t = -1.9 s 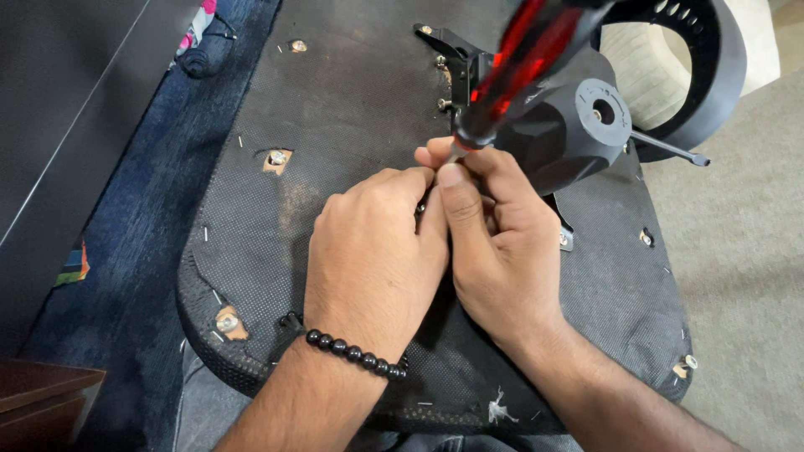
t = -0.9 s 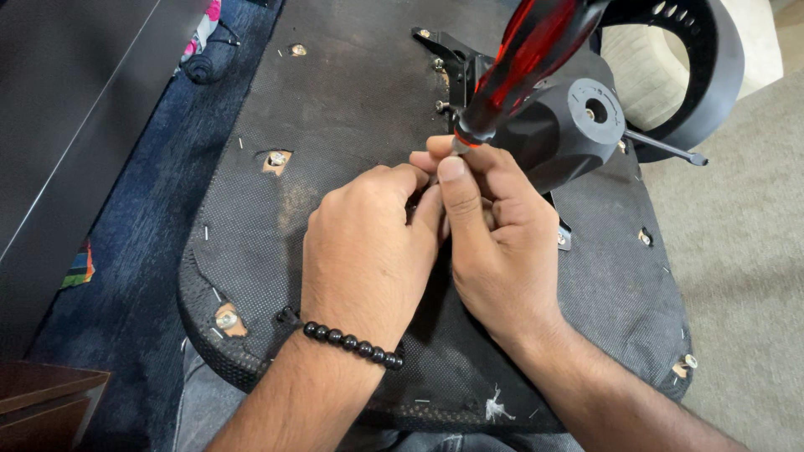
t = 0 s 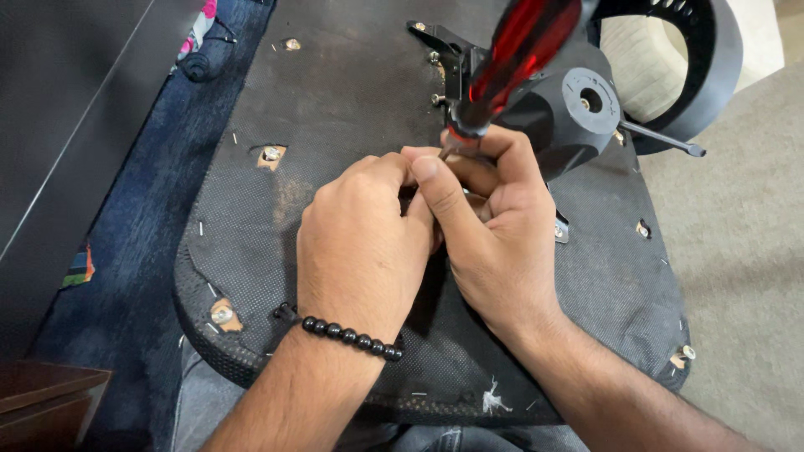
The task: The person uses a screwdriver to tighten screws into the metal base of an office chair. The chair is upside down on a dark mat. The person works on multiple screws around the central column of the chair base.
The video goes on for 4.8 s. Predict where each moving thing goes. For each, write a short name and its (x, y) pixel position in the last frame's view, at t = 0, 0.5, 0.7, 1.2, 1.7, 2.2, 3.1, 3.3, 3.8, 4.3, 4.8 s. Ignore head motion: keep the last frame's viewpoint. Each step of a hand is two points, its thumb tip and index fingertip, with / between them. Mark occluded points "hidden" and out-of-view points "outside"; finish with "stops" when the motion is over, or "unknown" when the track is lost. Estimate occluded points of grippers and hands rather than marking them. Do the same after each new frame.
red and black screwdriver: (495, 85) (477, 76) (478, 86) (494, 99) (463, 116) (478, 112) (484, 91) (485, 76) (527, 80) (481, 146) (433, 170)
left hand: (438, 174)/(420, 182) (431, 178)/(418, 184) (428, 177)/(425, 168) (440, 178)/(427, 181) (438, 172)/(416, 184) (440, 179)/(428, 179) (438, 183)/(423, 191) (435, 177)/(420, 188) (443, 193)/(436, 197) (448, 188)/(429, 190) (443, 181)/(423, 189)
right hand: (436, 170)/(449, 140) (434, 173)/(422, 148) (427, 175)/(443, 155) (456, 158)/(448, 136) (444, 160)/(431, 136) (449, 163)/(435, 144) (440, 164)/(435, 146) (436, 169)/(444, 160) (454, 166)/(438, 135) (442, 167)/(450, 180) (449, 167)/(431, 156)

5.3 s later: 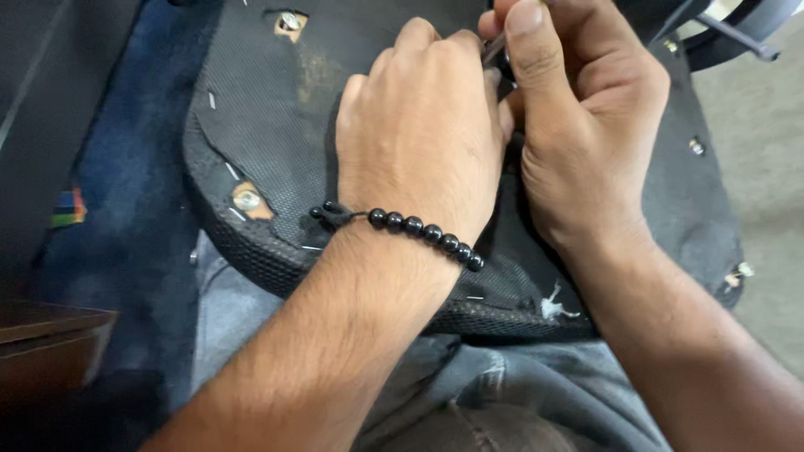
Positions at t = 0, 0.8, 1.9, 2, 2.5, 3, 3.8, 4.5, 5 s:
red and black screwdriver: (495, 48) outside outside outside outside outside (504, 43) outside outside
left hand: (511, 76)/(476, 54) (506, 65)/(482, 55) (523, 41)/(490, 70) (522, 37)/(487, 67) (500, 56)/(485, 78) (512, 60)/(485, 72) (502, 60)/(495, 54) (512, 39)/(484, 55) (523, 24)/(492, 48)
right hand: (531, 5)/(509, 27) (525, 29)/(501, 11) (533, 20)/outside (530, 27)/outside (507, 34)/(536, 43) (512, 18)/(514, 34) (537, 16)/(504, 37) (530, 13)/outside (540, 4)/outside

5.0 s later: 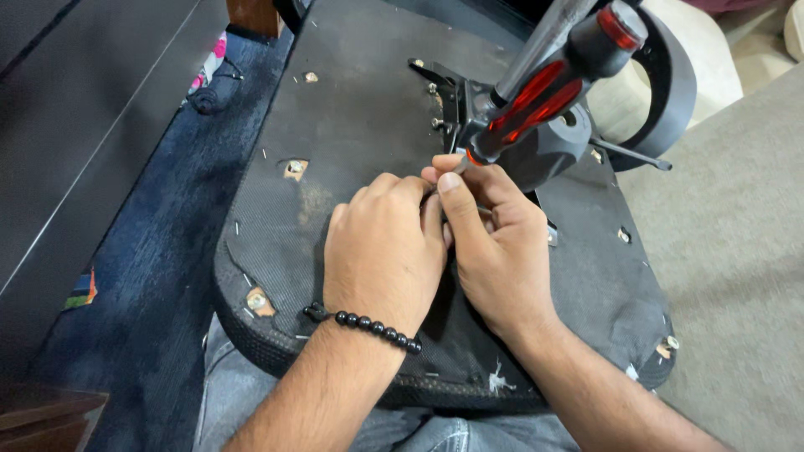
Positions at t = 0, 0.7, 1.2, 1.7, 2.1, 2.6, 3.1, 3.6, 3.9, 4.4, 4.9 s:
red and black screwdriver: (515, 121) (502, 129) (489, 136) (483, 135) (478, 139) (481, 144) (479, 148) (465, 148) (455, 133) (472, 133) (483, 126)
left hand: (440, 194)/(427, 201) (441, 197)/(424, 203) (440, 196)/(415, 205) (439, 191)/(423, 197) (445, 196)/(425, 194) (444, 197)/(425, 199) (446, 198)/(420, 199) (440, 197)/(418, 204) (427, 188)/(419, 181) (436, 192)/(416, 194) (447, 188)/(435, 193)
right hand: (449, 183)/(436, 166) (450, 188)/(443, 163) (450, 182)/(448, 181) (445, 181)/(453, 171) (452, 188)/(436, 180) (450, 184)/(459, 178) (451, 190)/(446, 185) (445, 195)/(441, 176) (431, 198)/(442, 170) (436, 179)/(441, 176) (445, 178)/(430, 166)

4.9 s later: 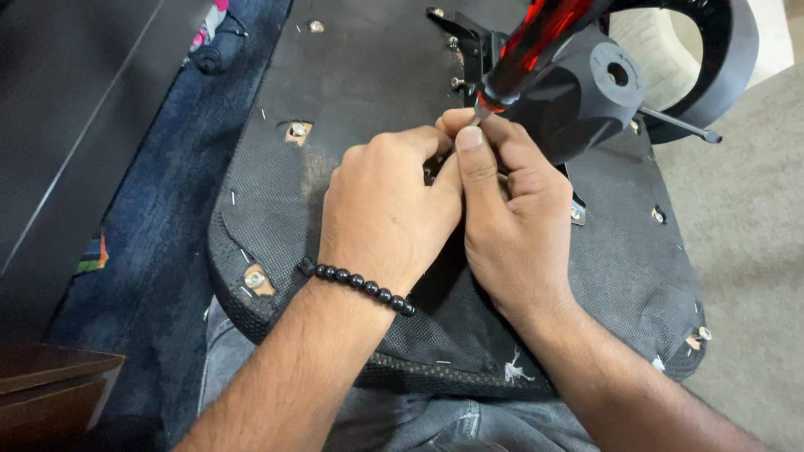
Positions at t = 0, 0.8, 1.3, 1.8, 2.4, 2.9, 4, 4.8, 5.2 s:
red and black screwdriver: (513, 70) (525, 78) (537, 98) (514, 87) (513, 90) (512, 78) (537, 86) (525, 79) (507, 83)
left hand: (465, 146)/(452, 153) (474, 143)/(454, 152) (468, 153)/(451, 165) (463, 150)/(451, 162) (465, 149)/(445, 168) (466, 149)/(458, 164) (467, 155)/(441, 160) (467, 152)/(439, 162) (463, 150)/(433, 171)
right hand: (464, 133)/(448, 119) (485, 141)/(474, 121) (477, 137)/(489, 133) (468, 134)/(485, 116) (468, 140)/(479, 134) (473, 130)/(469, 109) (474, 129)/(482, 111) (469, 135)/(475, 105) (464, 139)/(452, 121)

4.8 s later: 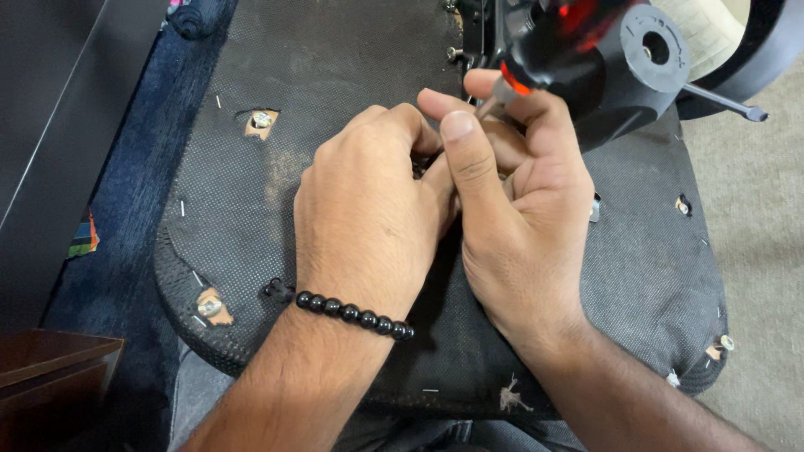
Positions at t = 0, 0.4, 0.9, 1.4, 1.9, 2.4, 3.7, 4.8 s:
red and black screwdriver: (535, 58) (512, 64) (505, 71) (475, 45) (501, 43) (509, 57) (548, 38) (535, 16)
left hand: (463, 147)/(431, 158) (459, 146)/(424, 169) (447, 152)/(430, 153) (454, 142)/(438, 154) (449, 147)/(440, 156) (454, 144)/(437, 157) (458, 141)/(436, 162) (451, 155)/(432, 172)
right hand: (463, 132)/(471, 91) (457, 139)/(441, 114) (444, 144)/(455, 138) (445, 125)/(435, 99) (473, 130)/(455, 88) (457, 123)/(465, 109) (451, 126)/(459, 118) (451, 140)/(450, 118)

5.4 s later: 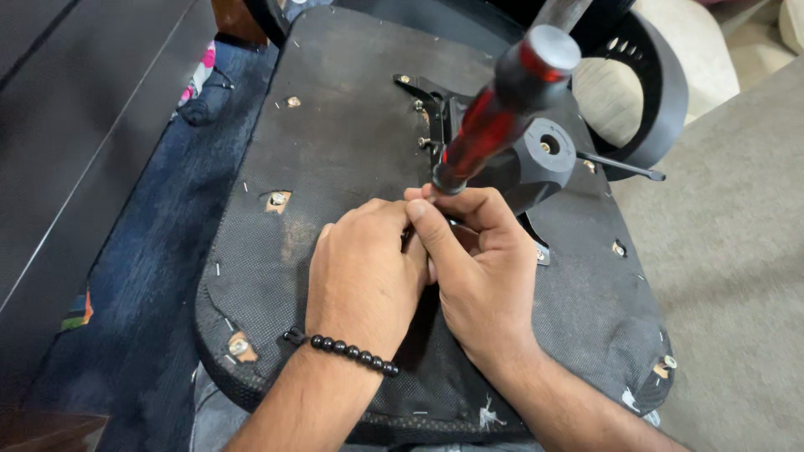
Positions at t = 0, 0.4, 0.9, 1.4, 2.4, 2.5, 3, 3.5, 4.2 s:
red and black screwdriver: (485, 131) (497, 142) (478, 155) (407, 173) (439, 139) (438, 134) (438, 138) (437, 143) (429, 146)
left hand: (427, 220)/(416, 225) (432, 220)/(419, 227) (431, 210)/(420, 206) (427, 220)/(420, 219) (432, 214)/(419, 214) (431, 214)/(420, 214) (431, 214)/(416, 212) stops
right hand: (426, 211)/(429, 200) (426, 214)/(424, 192) (420, 214)/(422, 196) (412, 217)/(408, 198) (425, 209)/(416, 189) stops

